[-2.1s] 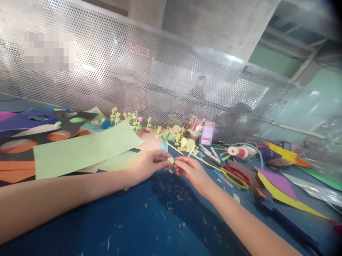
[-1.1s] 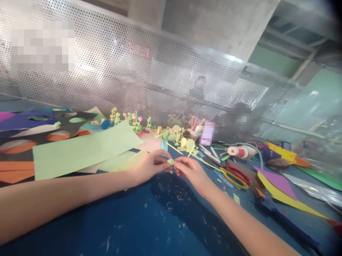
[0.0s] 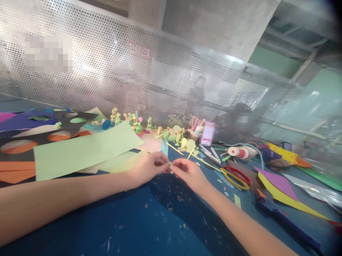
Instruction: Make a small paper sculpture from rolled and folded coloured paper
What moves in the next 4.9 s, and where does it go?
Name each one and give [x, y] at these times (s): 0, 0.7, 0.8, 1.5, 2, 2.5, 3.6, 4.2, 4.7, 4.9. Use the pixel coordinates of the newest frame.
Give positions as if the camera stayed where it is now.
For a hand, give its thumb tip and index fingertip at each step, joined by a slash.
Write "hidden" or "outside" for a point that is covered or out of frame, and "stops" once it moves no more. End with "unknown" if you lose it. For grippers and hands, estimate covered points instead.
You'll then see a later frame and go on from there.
left hand: [171, 165]/[170, 166] [171, 159]/[171, 164] [171, 161]/[171, 163] [170, 164]/[171, 160] [170, 162]/[172, 156] [171, 163]/[173, 159] [173, 168]/[177, 163] [170, 163]/[174, 157] [172, 165]/[173, 162] [172, 167]/[174, 163]
right hand: [171, 167]/[171, 168] [172, 165]/[172, 166] [172, 164]/[172, 164] [172, 165]/[173, 165] [176, 164]/[175, 164] [176, 165]/[175, 164] [177, 169]/[176, 170] [179, 164]/[177, 162] [178, 165]/[175, 164] [178, 167]/[176, 166]

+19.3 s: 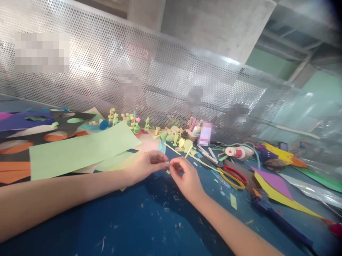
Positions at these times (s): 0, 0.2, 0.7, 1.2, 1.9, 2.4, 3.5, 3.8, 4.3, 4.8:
small folded green paper piece: [168, 164] [168, 162] [167, 164] [168, 165] [167, 171] stops
long thin yellow paper strip: [205, 164] [205, 164] [205, 164] [205, 164] [205, 164] [201, 163] [207, 165] [213, 166] [211, 172] [212, 171]
pale yellow-green paper sheet: [115, 164] [115, 164] [115, 164] [115, 164] [115, 164] [115, 164] [140, 172] [147, 174] [139, 177] [134, 180]
left hand: [168, 165]/[168, 162] [169, 165]/[168, 163] [168, 166]/[167, 157] [169, 166]/[170, 161] [167, 172]/[168, 171] [164, 170]/[167, 170] [180, 144]/[179, 153] [188, 158]/[186, 152] [158, 163]/[163, 157] [169, 174]/[169, 173]
right hand: [173, 167]/[170, 166] [173, 164]/[170, 163] [172, 166]/[169, 165] [172, 168]/[170, 168] [202, 156]/[202, 153] [201, 161]/[200, 162] [194, 156]/[193, 156] [196, 155]/[195, 158] [195, 161]/[195, 162] [199, 160]/[198, 160]

